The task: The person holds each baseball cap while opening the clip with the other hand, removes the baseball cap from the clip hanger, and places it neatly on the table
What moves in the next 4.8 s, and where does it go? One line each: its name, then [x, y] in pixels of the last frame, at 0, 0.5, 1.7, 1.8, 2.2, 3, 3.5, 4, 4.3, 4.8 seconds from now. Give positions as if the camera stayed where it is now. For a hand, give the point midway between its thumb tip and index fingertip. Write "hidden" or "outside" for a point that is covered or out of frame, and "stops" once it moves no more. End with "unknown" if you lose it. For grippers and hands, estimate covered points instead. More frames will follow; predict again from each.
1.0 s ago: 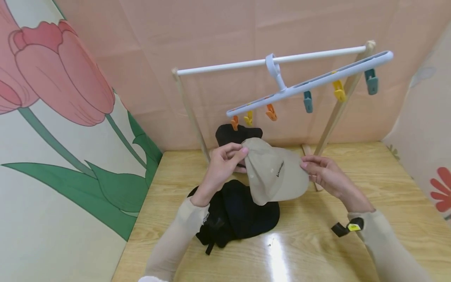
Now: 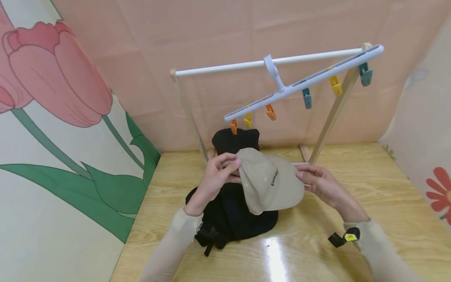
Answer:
beige baseball cap: [269, 181] [267, 185] [265, 193] [265, 194] [266, 197] [265, 199] [266, 202] stops
left hand: [250, 162] [247, 166] [246, 177] [247, 178] [249, 181] [249, 185] [250, 188] [249, 191] stops
right hand: [304, 173] [301, 177] [300, 184] [299, 184] [299, 186] [296, 188] [296, 191] [296, 195] [297, 198] [298, 199]

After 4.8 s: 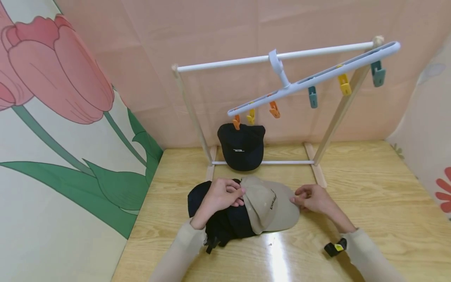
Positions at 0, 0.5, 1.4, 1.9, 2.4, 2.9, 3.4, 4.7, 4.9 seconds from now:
left hand: [253, 192] [247, 185] [236, 158] [234, 147] [234, 137] [236, 128] [241, 126] [244, 131] [244, 131]
right hand: [302, 198] [300, 192] [294, 174] [289, 163] [284, 154] [272, 149] [265, 145] [253, 133] [251, 131]

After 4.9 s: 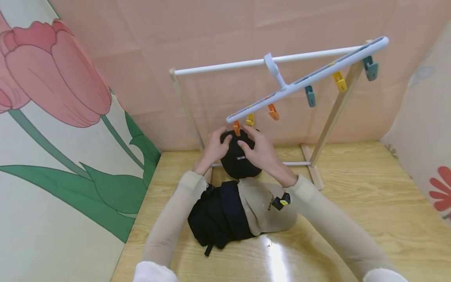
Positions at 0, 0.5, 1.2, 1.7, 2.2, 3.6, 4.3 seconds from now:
right hand: [248, 133] [247, 126] [242, 125] [242, 125] [242, 125] [241, 122] [239, 119]

